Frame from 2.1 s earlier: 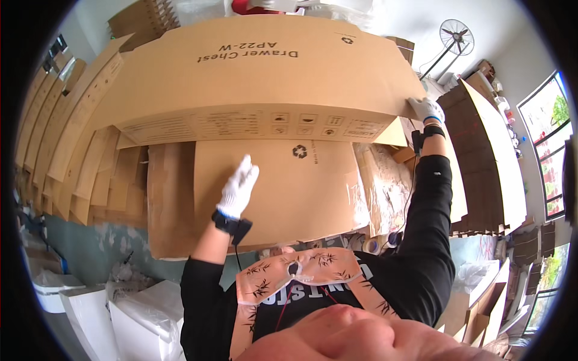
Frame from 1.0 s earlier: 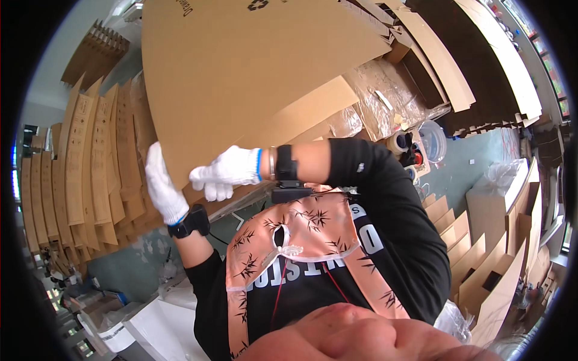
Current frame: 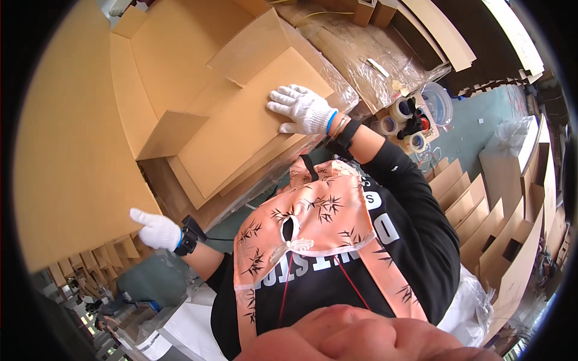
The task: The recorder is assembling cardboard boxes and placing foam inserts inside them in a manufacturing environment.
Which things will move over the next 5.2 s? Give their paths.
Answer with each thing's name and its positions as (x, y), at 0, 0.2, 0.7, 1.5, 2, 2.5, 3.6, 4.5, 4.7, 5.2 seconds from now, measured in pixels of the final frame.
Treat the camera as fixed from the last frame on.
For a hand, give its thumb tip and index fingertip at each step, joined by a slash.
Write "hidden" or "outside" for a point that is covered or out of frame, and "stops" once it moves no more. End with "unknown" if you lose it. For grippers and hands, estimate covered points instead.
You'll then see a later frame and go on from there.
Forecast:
large printed cardboard box: (176, 95) (162, 93) (155, 98) (146, 113) (143, 117) (159, 119) (137, 112) (148, 100) (151, 103) (166, 88)
cardboard corner protector: hidden hidden hidden (380, 11) (381, 16) (373, 22) (165, 108) hidden hidden hidden
left hand: (135, 208)/(150, 222) (121, 239)/(137, 236) (155, 252)/(164, 225) (202, 206)/(213, 202) (199, 208)/(210, 206) (145, 258)/(151, 247) (134, 145)/(128, 147) (137, 143)/(137, 146) (131, 152)/(136, 148) (121, 195)/(126, 187)
right hand: (283, 126)/(272, 102) (281, 136)/(262, 115) (281, 155)/(260, 144) (383, 19)/(388, 6) (388, 23)/(390, 16) (391, 29)/(385, 28) (143, 117)/(157, 106) outside outside (341, 30)/(341, 9)

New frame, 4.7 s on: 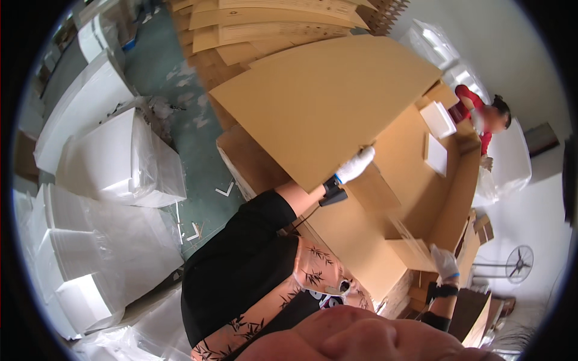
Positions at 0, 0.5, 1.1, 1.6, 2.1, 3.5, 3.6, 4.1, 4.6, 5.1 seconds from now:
large printed cardboard box: (388, 162) (393, 174) (403, 174) (403, 174) (403, 174) (368, 184) (370, 178) (390, 165) (388, 176) (368, 164)
flat cardboard strip: hidden (415, 317) (415, 317) (417, 317) (433, 317) (414, 190) (416, 197) (392, 208) (382, 217) (374, 203)
left hand: (372, 148)/(368, 147) (321, 98)/(317, 99) (301, 110)/(293, 103) (302, 117)/(297, 110) (303, 115)/(300, 108) (352, 178)/(359, 170) (355, 174)/(361, 168) (350, 175)/(354, 169) (346, 187)/(353, 175) (305, 186)/(307, 170)
right hand: (432, 252)/(433, 256) (410, 280)/(422, 278) (367, 352)/(373, 352) (383, 333)/(388, 342) (396, 342)/(399, 342) (442, 235)/(444, 226) (445, 244)/(446, 235) (424, 252)/(426, 243) (419, 258)/(416, 252) (409, 247)/(418, 241)

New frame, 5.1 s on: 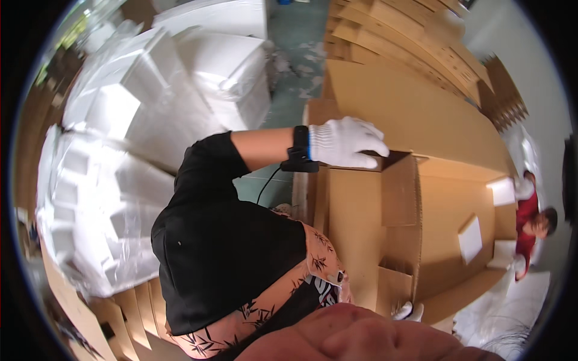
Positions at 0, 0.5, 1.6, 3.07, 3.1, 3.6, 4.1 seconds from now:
white foam corner piece: hidden hidden (84, 176) (338, 180) (337, 179) (328, 152) (338, 178)
white foam corner piece: hidden hidden hidden (303, 180) (302, 179) (290, 161) (300, 183)
left hand: (370, 166)/(380, 154) (112, 165)/(104, 162) (78, 184)/(77, 185) (135, 130)/(123, 123) (134, 133)/(122, 126) (115, 131)/(115, 139) (121, 126)/(123, 127)
right hand: (410, 305)/(421, 306) (431, 271)/(442, 267) (271, 190)/(281, 177) (349, 197)/(360, 180) (350, 195)/(360, 179) (346, 161)/(352, 149) (352, 192)/(366, 175)

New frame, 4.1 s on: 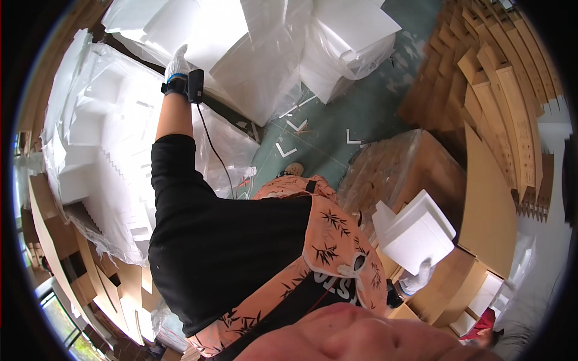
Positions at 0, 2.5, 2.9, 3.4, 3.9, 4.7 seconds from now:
white foam corner piece: (421, 238) hidden hidden (471, 265) (458, 256) (450, 266)
white foam corner piece: (388, 219) hidden (386, 333) (397, 332) (412, 331) (412, 331)
small white foam slab: (194, 32) (475, 274) (465, 286) (476, 317) (426, 296) (415, 318)
cardboard strip with folding ends: hidden hidden hidden hidden (389, 351) (301, 349)
left hand: (186, 48)/(188, 49) (451, 250)/(460, 253) (450, 256)/(458, 255) (444, 281)/(463, 280) (428, 261)/(439, 264) (379, 238)/(388, 240)
right hand: (428, 263)/(437, 243) (448, 272)/(452, 268) (380, 336)/(384, 332) (430, 330)/(450, 327) (402, 302)/(407, 299) (268, 335)/(265, 343)

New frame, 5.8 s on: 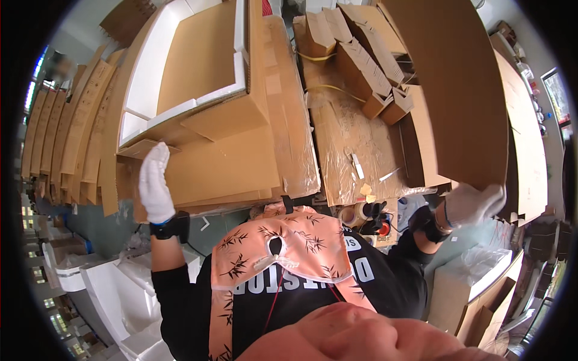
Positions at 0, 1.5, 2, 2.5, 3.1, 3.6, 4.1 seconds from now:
cardboard strip with folding ends: (456, 90) (207, 118) (201, 140) (203, 109) stops
large white foam sheet: (148, 305) (148, 305) (148, 305) (148, 305) (158, 298) (123, 296) (27, 177)
left hand: (152, 163)/(159, 148) (116, 129)/(132, 125) (162, 168)/(151, 163) (169, 272)/(169, 276) (167, 284)/(173, 277) (118, 284)/(120, 276) (144, 229)/(147, 193)
right hand: (487, 182)/(489, 171) (342, 66)/(345, 45) (268, 117)/(272, 116) (266, 171)/(252, 154) (254, 179)/(240, 166) (158, 226)/(181, 194) (159, 50)/(180, 28)

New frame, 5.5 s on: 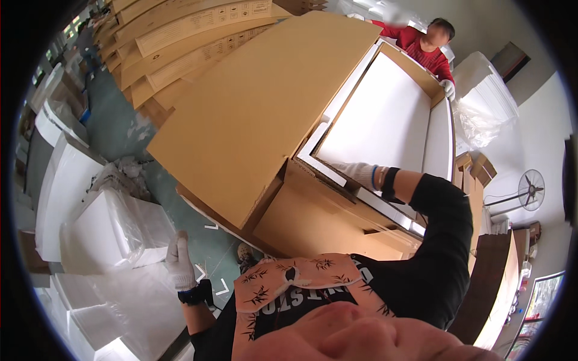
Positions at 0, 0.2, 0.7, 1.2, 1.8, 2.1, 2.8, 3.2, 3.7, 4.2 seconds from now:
large printed cardboard box: hidden hidden hidden hidden hidden (344, 156) (344, 156) (344, 156) (342, 158) (328, 150)
large white foam sheet: (379, 122) (379, 128) (404, 147) hidden hidden hidden hidden hidden hidden hidden
cardboard corner protector: hidden hidden hidden (433, 247) (433, 247) (434, 241) (434, 241) (457, 258) (476, 250) (418, 159)
left hand: (185, 242)/(185, 234) (184, 242)/(186, 238) (221, 220)/(224, 216) (287, 264)/(288, 258) (267, 253)/(262, 246) (262, 257)/(257, 250) (246, 252)/(246, 239) (275, 219)/(270, 199) (279, 201)/(281, 185) (233, 139)/(223, 138)
right hand: (353, 183)/(333, 168) (403, 207)/(399, 205) (416, 217)/(418, 196) (335, 310)/(339, 307) (411, 256)/(421, 251) (418, 244)/(431, 240) (425, 246)/(426, 246) (451, 259)/(456, 255) (444, 279)/(456, 276) (399, 192)/(409, 176)

